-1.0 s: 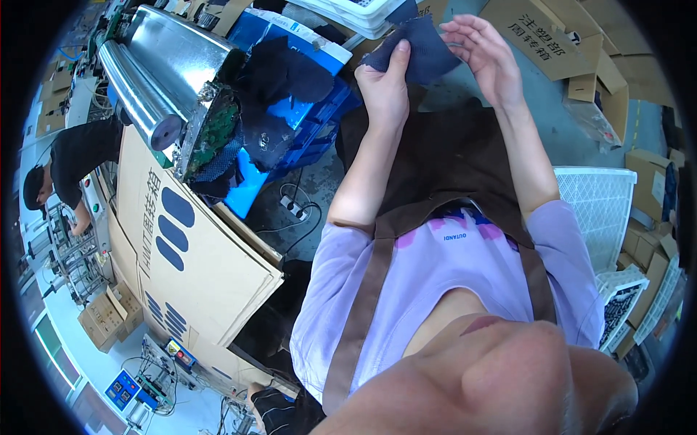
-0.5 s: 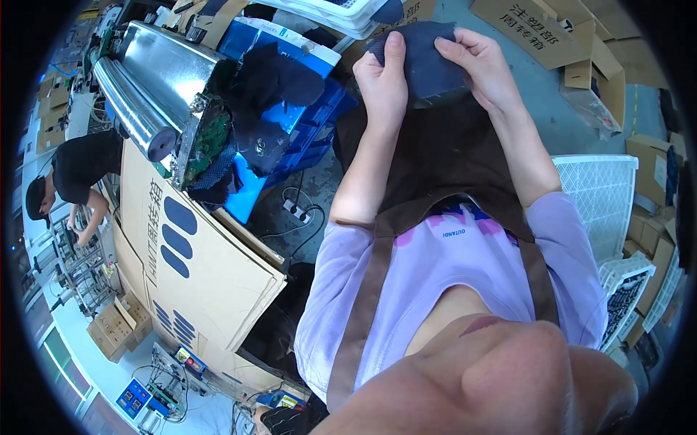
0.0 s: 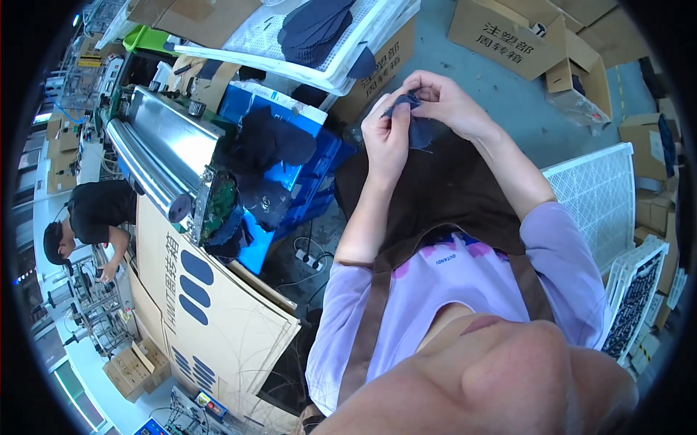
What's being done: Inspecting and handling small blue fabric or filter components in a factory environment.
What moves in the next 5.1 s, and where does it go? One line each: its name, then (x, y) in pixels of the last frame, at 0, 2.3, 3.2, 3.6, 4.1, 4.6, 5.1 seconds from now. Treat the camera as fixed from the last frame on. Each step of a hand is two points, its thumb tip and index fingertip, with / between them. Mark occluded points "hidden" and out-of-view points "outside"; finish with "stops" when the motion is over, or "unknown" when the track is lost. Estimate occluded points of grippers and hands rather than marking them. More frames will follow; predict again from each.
dark blue mesh fabric piece: (412, 113) (373, 93) (395, 101) (396, 90) (393, 94) (329, 56) (356, 56)
small round white container: hidden hidden (420, 94) (422, 87) (419, 89) (397, 48) hidden
left hand: (399, 100)/(410, 101) (375, 101)/(367, 89) (415, 130)/(412, 107) (418, 129)/(419, 100) (403, 124)/(406, 101) (296, 75)/(307, 43) (314, 71)/(333, 46)
right hand: (410, 105)/(406, 95) outside (442, 123)/(396, 86) (420, 132)/(380, 89) (427, 124)/(394, 81) (403, 61)/(385, 39) outside

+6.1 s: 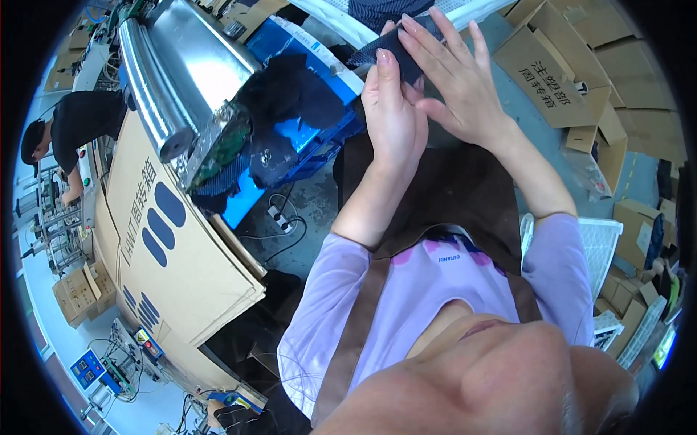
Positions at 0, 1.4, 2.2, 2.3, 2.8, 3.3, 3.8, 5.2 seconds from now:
dark blue mesh fabric piece: (401, 47) (338, 110) (345, 134) (376, 131) (330, 113) (366, 133) (340, 135) (414, 155)
left hand: (380, 57)/(399, 28) (357, 138)/(372, 111) (355, 140)/(349, 102) (385, 141)/(379, 103) (370, 123)/(365, 93) (367, 131)/(362, 101) (388, 144)/(384, 113) (433, 154)/(432, 127)
right hand: (404, 110)/(399, 40) (350, 233)/(338, 111) (525, 131)/(384, 100) (494, 119)/(376, 103) (459, 196)/(362, 128) (494, 137)/(382, 133) (465, 155)/(365, 132) (493, 119)/(428, 76)

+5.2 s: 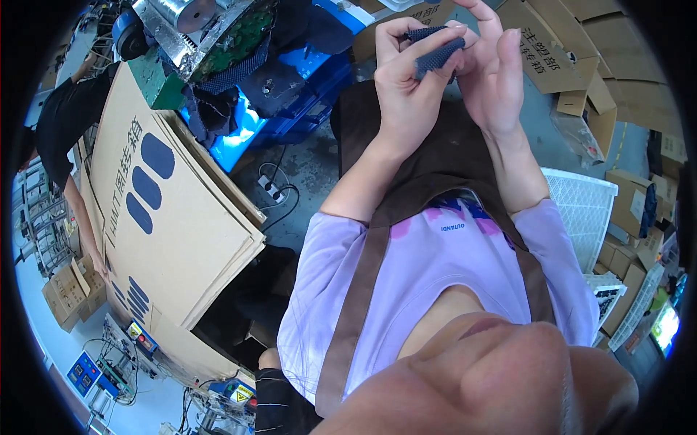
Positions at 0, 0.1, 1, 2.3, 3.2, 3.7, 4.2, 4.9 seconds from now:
dark blue mesh fabric piece: (438, 52) (433, 52) (410, 39) (399, 36) (371, 49) (296, 94) (282, 139) (373, 114)
left hand: (456, 53)/(455, 25) (449, 55)/(447, 30) (412, 35)/(425, 24) (418, 35)/(429, 25) (393, 51)/(407, 49) (326, 90)/(325, 85) (297, 138)/(312, 135) (384, 112)/(374, 130)
right hand: (511, 14)/outside (509, 17)/outside (501, 11)/outside (522, 12)/(474, 3) (388, 58)/(385, 39) (322, 97)/(303, 71) (314, 134)/(291, 105) (389, 118)/(353, 91)

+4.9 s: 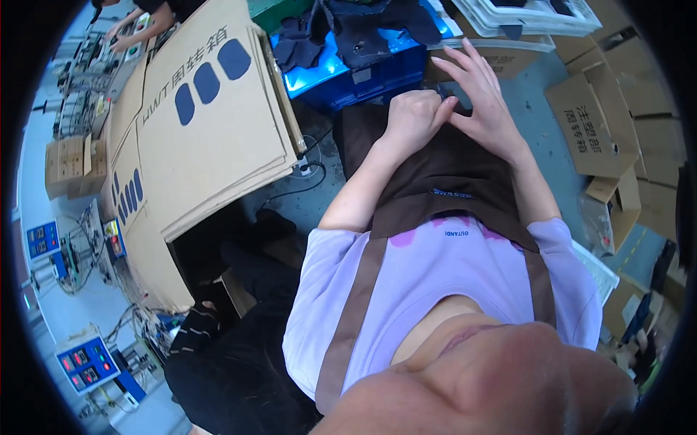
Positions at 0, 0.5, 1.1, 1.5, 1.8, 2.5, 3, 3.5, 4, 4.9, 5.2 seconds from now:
dark blue mesh fabric piece: (440, 98) (410, 70) (405, 61) (427, 110) (420, 88) (430, 84) (428, 74) (440, 71) (449, 83) (439, 96) (432, 91)
left hand: (450, 99)/(435, 111) (424, 69)/(423, 92) (417, 60)/(428, 87) (413, 67)/(433, 100) (408, 63)/(433, 103) (420, 67)/(433, 105) (417, 70)/(434, 103) (440, 71)/(431, 91) (437, 72)/(455, 99) (424, 67)/(449, 97) (414, 66)/(442, 102)
right hand: (452, 103)/(436, 64) (431, 92)/(429, 59) (421, 79)/(423, 37) (433, 80)/(438, 27) (489, 74)/(429, 21) (428, 93)/(429, 33) (427, 98)/(419, 35) (442, 89)/(445, 28) (434, 96)/(434, 27) (425, 106)/(435, 31) (473, 80)/(435, 31)

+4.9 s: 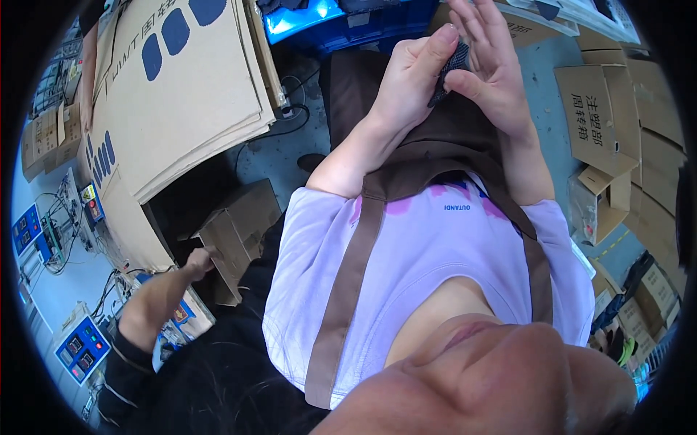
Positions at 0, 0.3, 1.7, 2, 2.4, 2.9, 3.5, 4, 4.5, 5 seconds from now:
dark blue mesh fabric piece: (454, 65) (449, 60) (445, 56) (412, 42) (341, 42) (347, 22) (372, 21) (376, 43) (374, 31) (392, 14)
left hand: (442, 28)/(465, 69) (432, 27)/(458, 75) (424, 27)/(452, 74) (386, 17)/(429, 60) (311, 35)/(367, 35) (341, 20)/outside (359, 27)/(376, 7) (383, 37)/(402, 24) (389, 37)/(367, 2) (388, 30)/outside
right hand: (436, 76)/outside (505, 62)/outside (464, 23)/outside (473, 4)/outside (514, 3)/outside (386, 44)/outside (402, 36)/(390, 7) (389, 47)/(373, 22) (379, 34)/(378, 26) (403, 13)/(410, 8)

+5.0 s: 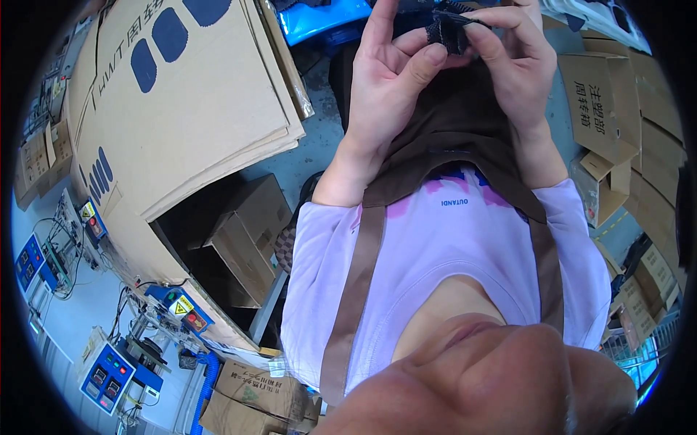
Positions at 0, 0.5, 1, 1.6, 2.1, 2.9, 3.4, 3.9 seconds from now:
dark blue mesh fabric piece: (449, 30) (431, 29) (454, 34) (532, 19) (425, 51) (470, 47) (446, 19) (431, 24)
left hand: (450, 52)/outside (440, 55)/outside (326, 41)/outside (309, 32)/outside (392, 1)/outside (404, 5)/outside (447, 51)/(434, 14) (426, 30)/(422, 21)
right hand: (462, 32)/(468, 27) (443, 46)/(443, 39) (473, 44)/(474, 35) (556, 26)/(559, 18) (493, 38)/(493, 24) (476, 49)/(471, 36) (455, 34)/(450, 24) (448, 30)/(439, 19)

